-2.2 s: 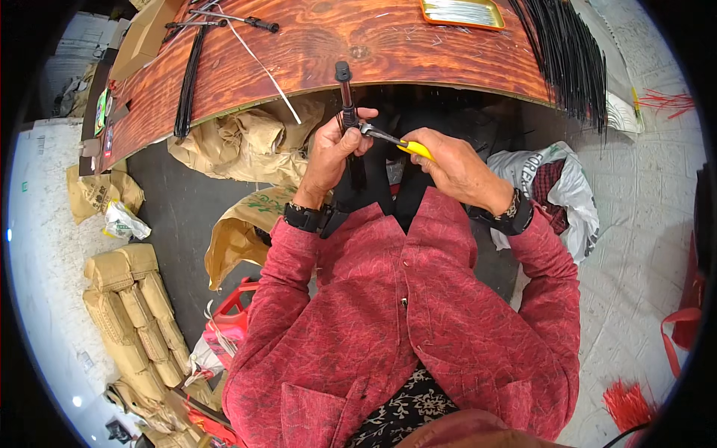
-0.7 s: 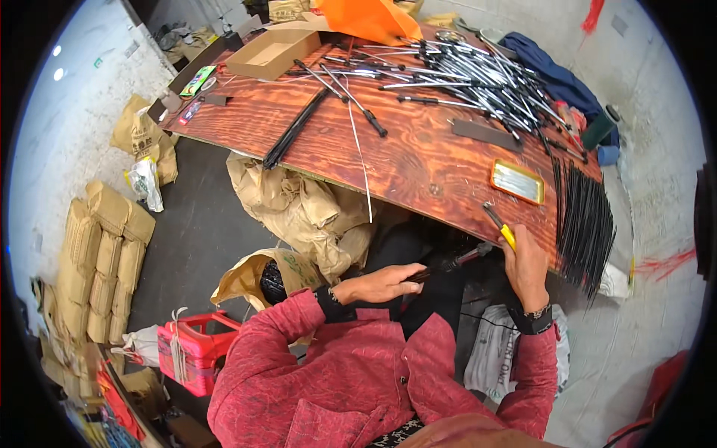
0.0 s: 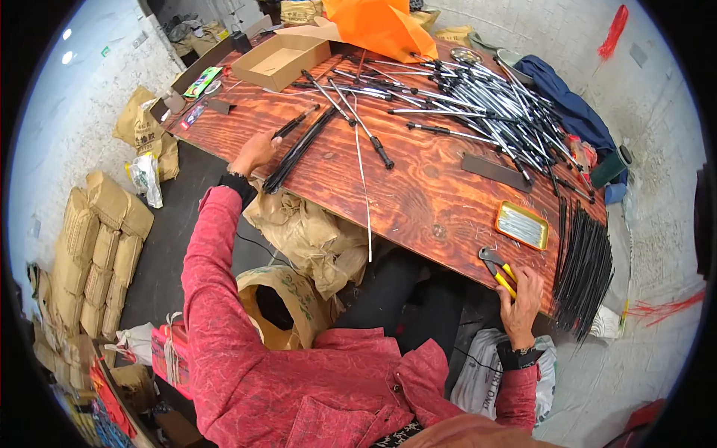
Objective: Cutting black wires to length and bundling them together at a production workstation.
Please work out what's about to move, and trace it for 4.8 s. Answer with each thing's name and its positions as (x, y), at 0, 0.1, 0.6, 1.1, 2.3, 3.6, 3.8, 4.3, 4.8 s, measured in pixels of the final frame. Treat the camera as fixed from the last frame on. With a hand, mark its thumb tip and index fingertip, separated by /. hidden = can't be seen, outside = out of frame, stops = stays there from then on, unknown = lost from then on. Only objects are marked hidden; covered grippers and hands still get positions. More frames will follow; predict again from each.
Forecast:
umbrella shaft with black ribs attached: (280, 134) (294, 131) (297, 139) stops
bundle of black wire ribs: hidden hidden hidden (588, 285) (633, 280) (434, 225) (432, 223) (437, 229) (450, 249)
left hand: (279, 140)/(278, 129) (285, 137)/(283, 125) (298, 161)/(305, 139) (404, 257)/(419, 227) (417, 271)/(429, 258) (442, 208)/(448, 205) (442, 203)/(446, 195) (448, 205)/(444, 190) (423, 215)/(421, 193)
right hand: (504, 287)/(517, 267) (503, 287)/(517, 267) (530, 281)/(540, 270) (592, 289)/(593, 298) (631, 280)/(627, 272) (455, 277)/(441, 278) (454, 280)/(438, 279) (444, 293)/(430, 305) (453, 298)/(443, 315)

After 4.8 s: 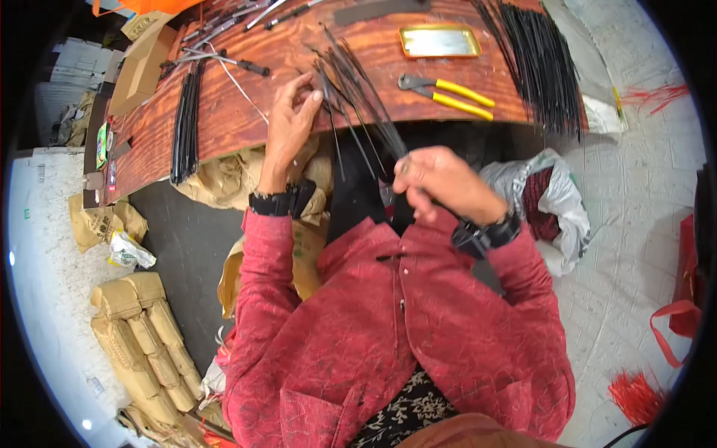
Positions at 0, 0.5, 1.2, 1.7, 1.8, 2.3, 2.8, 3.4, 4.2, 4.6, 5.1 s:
bundle of black wire ribs: (364, 106) (357, 104) (351, 112) (357, 120) (355, 119) (356, 115) (353, 109) (344, 114) (347, 113) (333, 114) (334, 109)
left hand: (319, 93)/(308, 75) (353, 134)/(359, 137) (333, 85)/(344, 68) (342, 86)/(349, 63) (340, 84)/(348, 63) (341, 86)/(354, 69) (340, 83)/(352, 66) (333, 88)/(339, 71) (325, 95)/(332, 78) (320, 97)/(327, 81) (318, 91)/(329, 80)
right hand: (399, 153)/(403, 176) (409, 148)/(410, 174) (390, 177)/(394, 189) (384, 138)/(383, 150) (387, 134)/(385, 146) (393, 130)/(393, 138) (391, 135)/(393, 141) (374, 145)/(382, 146) (504, 69)/(512, 70) (513, 69)/(517, 73) (527, 76)/(524, 83)

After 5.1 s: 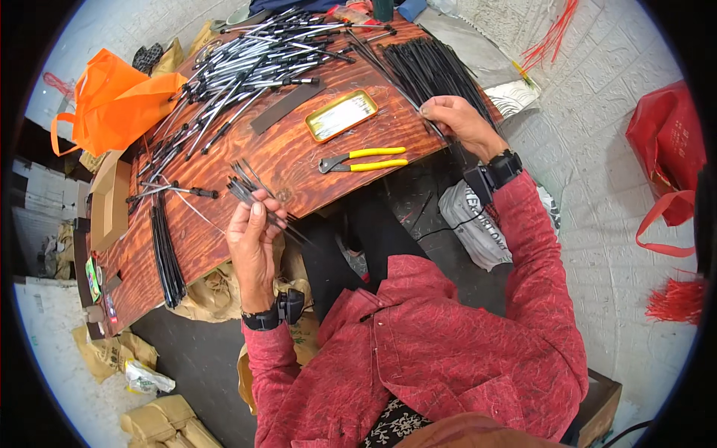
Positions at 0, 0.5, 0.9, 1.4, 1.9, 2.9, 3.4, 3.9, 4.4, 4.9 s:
bundle of black wire ribs: (274, 215) (299, 228) (290, 226) (287, 234) (283, 230) (252, 201) (241, 156) (243, 174) (272, 167) (276, 216)
small bunch of black wire ribs: (398, 87) (311, 169) (303, 176) (302, 173) (298, 180) hidden hidden hidden hidden hidden
left hand: (257, 205)/(263, 192) (259, 188)/(269, 177) (253, 193)/(267, 179) (249, 196)/(264, 178) (253, 198)/(263, 180) (245, 202)/(252, 176) (246, 159)/(252, 136) (227, 169)/(237, 144) (222, 173)/(237, 159) (272, 167)/(296, 141)
right hand: (423, 110)/(424, 116) (384, 193)/(389, 199) (369, 195)/(372, 201) (361, 194)/(365, 199) (353, 202)/(358, 208) (299, 226)/(296, 224) (261, 184)/(261, 186) (292, 217)/(296, 224) (307, 193)/(301, 204) (284, 219)/(291, 235)

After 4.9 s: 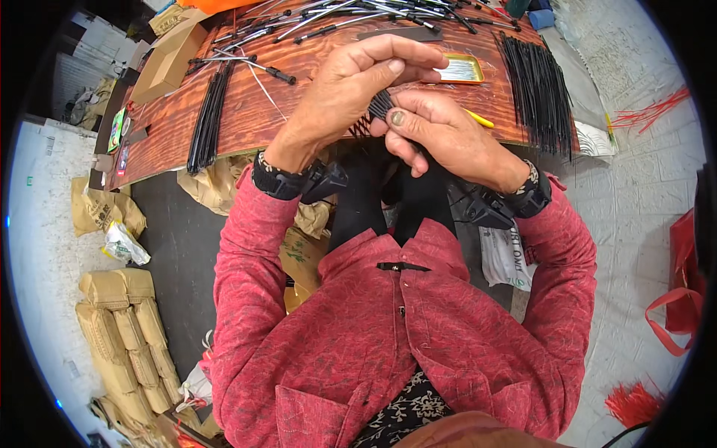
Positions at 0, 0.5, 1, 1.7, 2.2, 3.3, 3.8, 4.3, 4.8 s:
yellow-handled cutting pliers: (476, 119) (476, 119) (476, 119) (476, 119) (508, 119) (499, 113) stops
bundle of black wire ribs: (381, 106) (411, 56) (405, 76) (369, 130) (372, 132) (378, 108) (374, 106) (368, 109) (368, 110)
left hand: (406, 59)/(436, 53) (328, 158)/(340, 130) (406, 121)/(410, 102) (368, 111)/(377, 103) (374, 110)/(376, 103) (376, 87)/(384, 65) (368, 86)/(371, 77) stops
right hand: (389, 112)/(379, 134) (417, 54)/(395, 71) (435, 82)/(405, 103) (414, 155)/(408, 144) (454, 120)/(460, 99) (368, 93)/(374, 82) (376, 99)/(382, 90) (372, 102)/(378, 99) (370, 99)/(377, 100)

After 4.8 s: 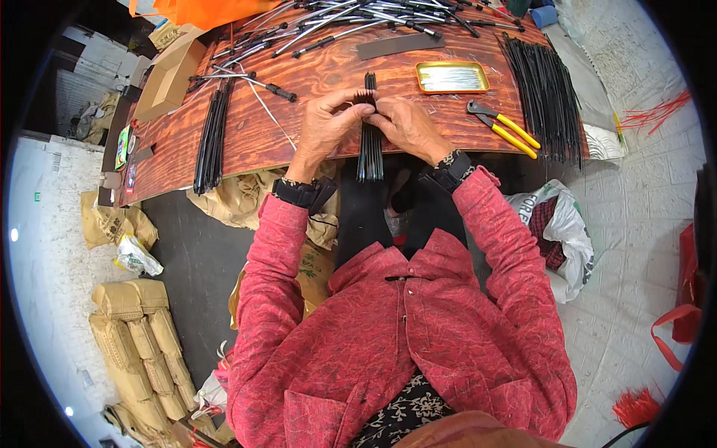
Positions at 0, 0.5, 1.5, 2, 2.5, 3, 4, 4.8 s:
thin silver tie wire: hidden hidden hidden hidden (441, 74) (384, 89) (384, 92) (380, 95)
left hand: (366, 107)/(371, 96) (369, 104)/(373, 95) (370, 102)/(372, 91) (372, 101)/(374, 92) (374, 100)/(376, 91) (380, 103)/(381, 92) stops
right hand: (371, 116)/(378, 115) (372, 119)/(375, 114) (418, 83)/(395, 56) (449, 75)/(449, 74) (450, 70)/(452, 70) (412, 93)/(399, 86) (408, 92)/(396, 85) (397, 94)/(388, 87)

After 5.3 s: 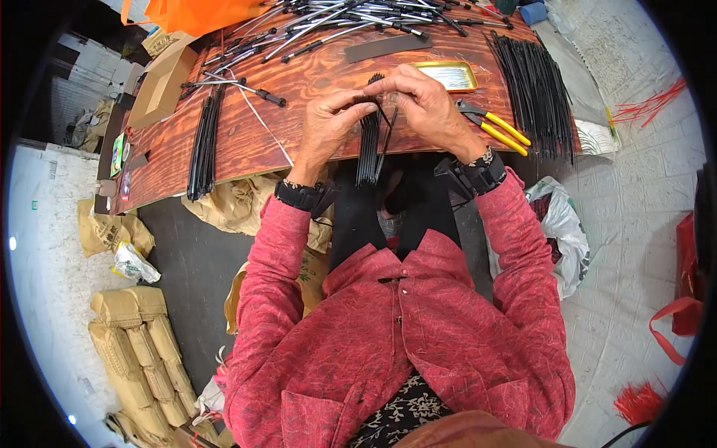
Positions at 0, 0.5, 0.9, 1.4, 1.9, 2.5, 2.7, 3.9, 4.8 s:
bundle of black wire ribs: (371, 131) (371, 131) (372, 132) (375, 133) (377, 138) (372, 118) (371, 118) (379, 146) (378, 150)
left hand: (370, 109)/(372, 96) (371, 109)/(373, 99) (371, 109)/(372, 98) (372, 109)/(372, 97) (389, 115)/(391, 108) (382, 110)/(386, 101) (375, 104)/(382, 99) (390, 129)/(400, 125) (388, 125)/(401, 122)
right hand: (399, 94)/(374, 90) (401, 93)/(379, 90) (386, 96)/(375, 90) (384, 99)/(375, 93) (377, 96)/(371, 91) (380, 89)/(376, 82) (393, 93)/(389, 84) (386, 86)/(377, 91) (403, 173)/(405, 163)

